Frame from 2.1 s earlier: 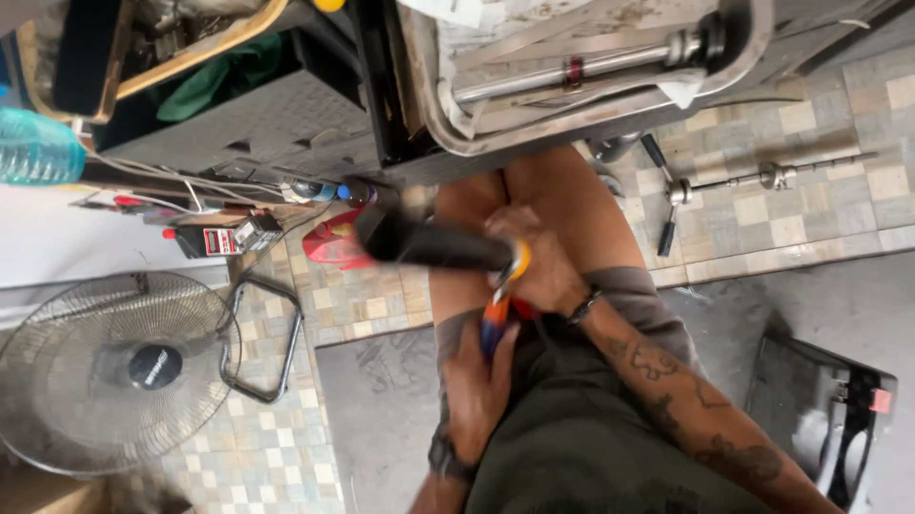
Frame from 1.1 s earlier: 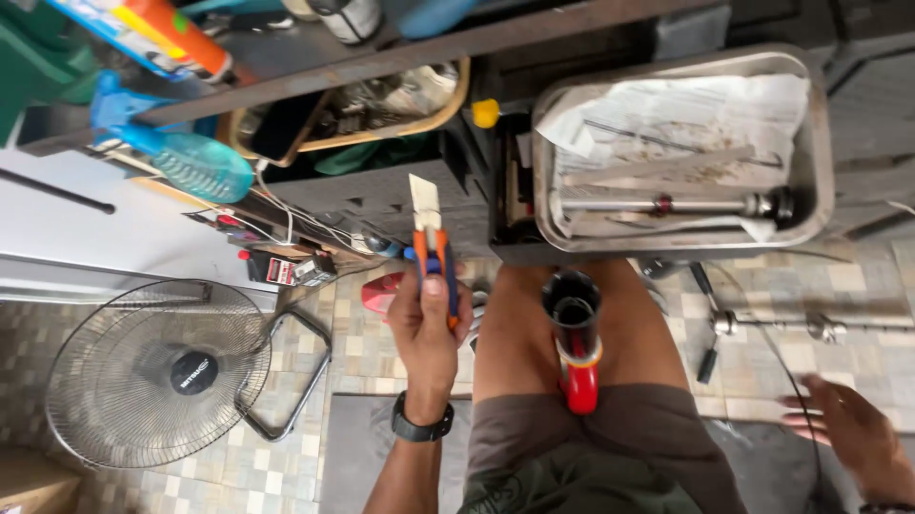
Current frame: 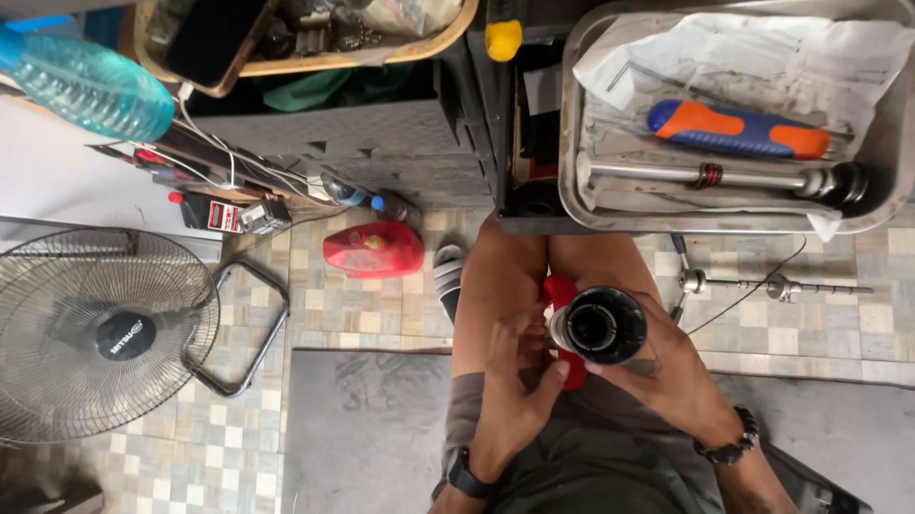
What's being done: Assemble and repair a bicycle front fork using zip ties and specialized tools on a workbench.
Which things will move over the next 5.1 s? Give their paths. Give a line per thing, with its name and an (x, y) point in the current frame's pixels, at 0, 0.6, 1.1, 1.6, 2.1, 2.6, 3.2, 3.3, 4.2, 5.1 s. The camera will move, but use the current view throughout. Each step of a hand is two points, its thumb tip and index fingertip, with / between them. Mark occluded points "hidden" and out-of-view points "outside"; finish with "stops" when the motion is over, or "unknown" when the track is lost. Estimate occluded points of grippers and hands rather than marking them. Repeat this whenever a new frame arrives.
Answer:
red bicycle fork with black steerer tube: (572, 331) (574, 327) (569, 322) (563, 324) (569, 328) (566, 331) (568, 336) (567, 337) (572, 333) (706, 340)
left hand: (555, 361)/(539, 312) (604, 368)/(572, 277) (560, 368)/(534, 295) (558, 368)/(532, 295) (567, 380)/(539, 289) (578, 361)/(563, 299) (594, 371)/(575, 331) (586, 377)/(562, 306) (570, 350)/(577, 317) (818, 422)/(739, 269)
right hand: (589, 367)/(591, 303) (568, 355)/(570, 293) (549, 358)/(549, 297) (545, 363)/(546, 300) (557, 368)/(533, 311) (571, 371)/(561, 292) (587, 348)/(558, 318) (585, 345)/(553, 318) (600, 354)/(597, 291) (644, 380)/(649, 351)

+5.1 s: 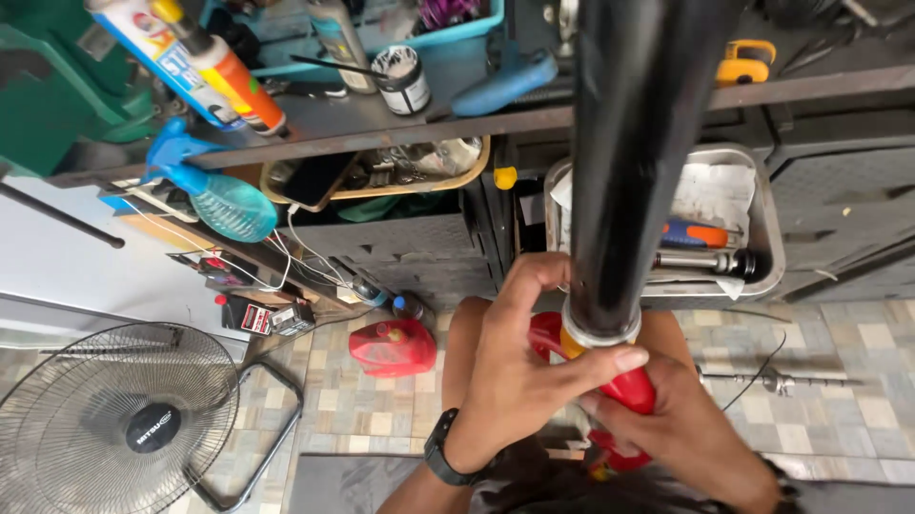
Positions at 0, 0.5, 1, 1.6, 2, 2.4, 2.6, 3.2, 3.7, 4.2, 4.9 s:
red bicycle fork with black steerer tube: (598, 337) (606, 282) (614, 276) (634, 280) (627, 278) (621, 274) (621, 276) (626, 268) (612, 270) (605, 290) (528, 344)
left hand: (636, 358)/(589, 287) (670, 263)/(579, 247) (653, 259)/(566, 206) (632, 263)/(637, 227) (676, 282)/(664, 238) (654, 273)/(640, 235) (623, 253)/(635, 217) (650, 251)/(627, 197) (646, 244)/(596, 178) (634, 281)/(640, 192) (567, 337)/(541, 319)
right hand: (592, 398)/(596, 381) (617, 367)/(614, 363) (625, 360)/(623, 351) (625, 350)/(622, 345) (621, 354)/(617, 345) (619, 350)/(615, 342) (619, 346)/(610, 338) (627, 340)/(623, 338) (611, 342)/(621, 349) (608, 363)/(600, 355) (599, 346)/(569, 312)

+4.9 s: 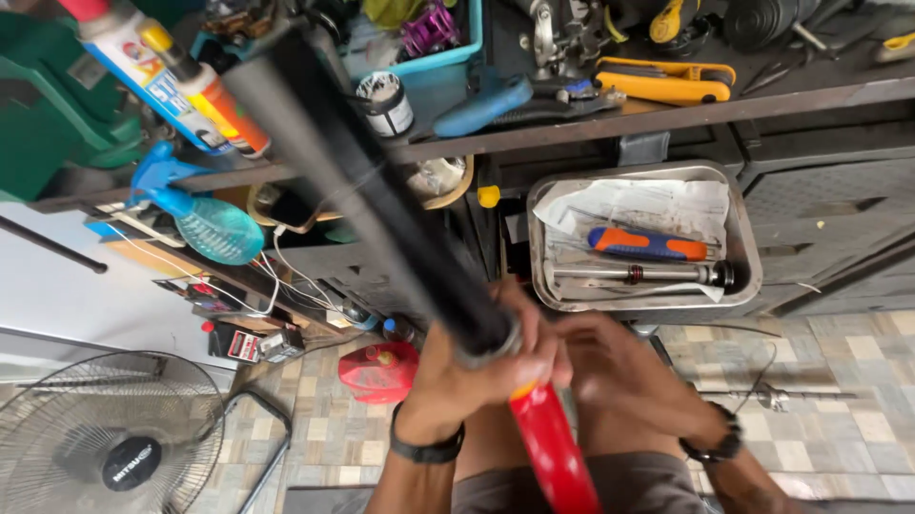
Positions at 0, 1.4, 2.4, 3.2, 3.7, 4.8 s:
red bicycle fork with black steerer tube: (509, 364) (262, 403) (367, 413) (308, 405) (365, 468) (351, 380)
left hand: (545, 356)/(522, 340) (248, 350)/(265, 349) (328, 474)/(314, 443) (320, 365)/(322, 357) (383, 485)/(387, 441) (358, 331)/(367, 333)
right hand: (582, 367)/(554, 335) (467, 451)/(473, 382) (464, 395)/(450, 356) unknown

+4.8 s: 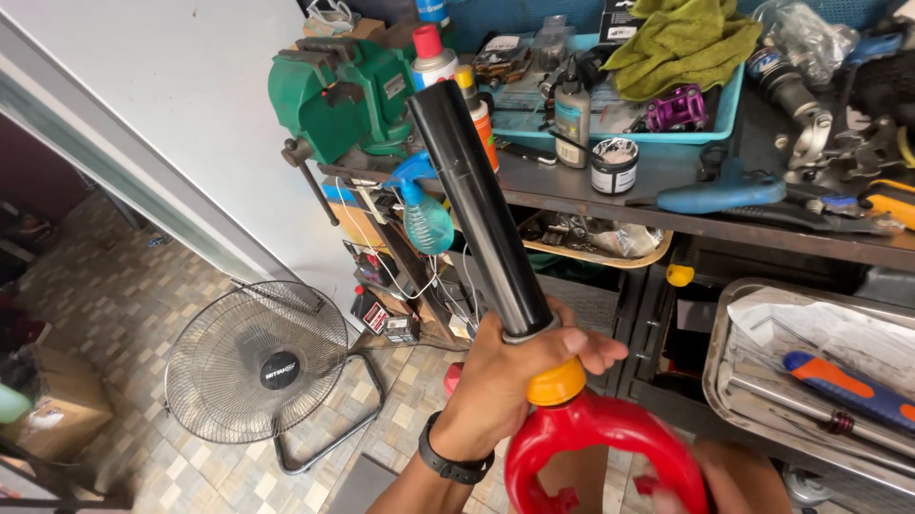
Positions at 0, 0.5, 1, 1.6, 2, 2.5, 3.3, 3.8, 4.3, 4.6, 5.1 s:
red bicycle fork with black steerer tube: (553, 378) (588, 450) (602, 420) outside outside (703, 502) (707, 465) (692, 427) (645, 390) (630, 364) (660, 380)
left hand: (579, 340)/(578, 345) (605, 427)/(604, 420) (640, 387)/(629, 391) outside (749, 513)/(725, 411) outside outside/(641, 380) outside/(653, 480) (640, 476)/(629, 442) (609, 453)/(610, 428) (630, 468)/(634, 437)

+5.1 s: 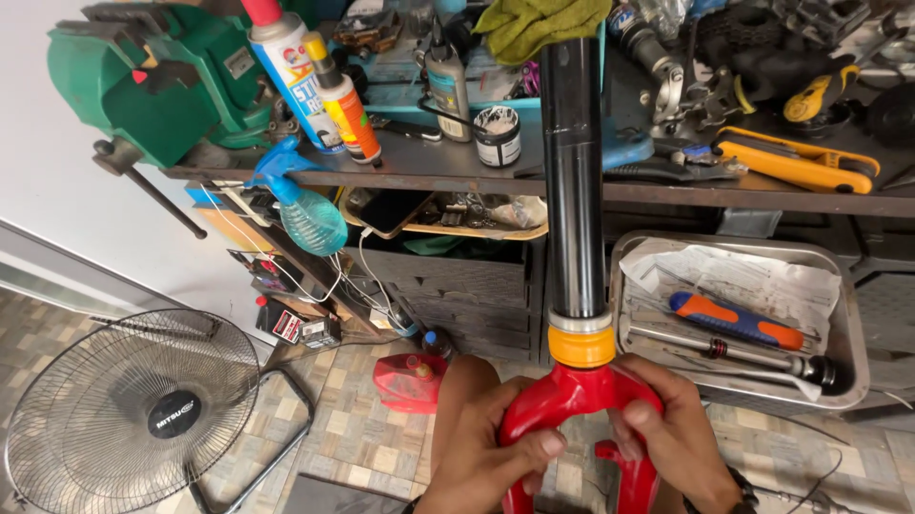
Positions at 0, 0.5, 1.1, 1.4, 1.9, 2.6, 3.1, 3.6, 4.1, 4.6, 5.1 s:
red bicycle fork with black steerer tube: (580, 344) (586, 438) (585, 460) (591, 467) (604, 473) (657, 423) (716, 429) (607, 418) (635, 413) (673, 427) (687, 356)
left hand: (561, 438)/(562, 405) (615, 490)/(606, 458) (611, 504)/(609, 491) (622, 513)/(618, 505) (622, 508)/(623, 484) outside/(684, 455) outside/(711, 428) (590, 435)/(582, 394) (611, 427)/(606, 411) (649, 440)/(632, 401) (646, 412)/(627, 375)
right hand: (619, 405)/(600, 372) (614, 477)/(582, 353) outside/(571, 509) outside/(583, 511) (604, 480)/(619, 472) (691, 481)/(701, 416) outside (638, 451)/(638, 440) (651, 436)/(658, 434) (687, 468)/(688, 453) (693, 452)/(689, 463)

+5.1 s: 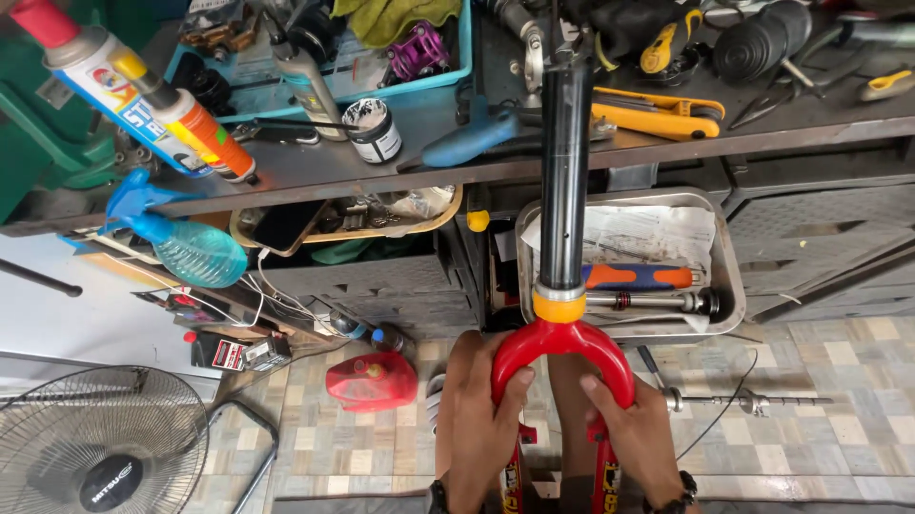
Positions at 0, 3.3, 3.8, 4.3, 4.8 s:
olive green cloth: (393, 17) (393, 17) (394, 299) (529, 445) (518, 368)
left hand: (527, 370)/(508, 337) outside/(296, 463) outside/(66, 455) (425, 463)/(450, 418) (406, 339)/(413, 352)

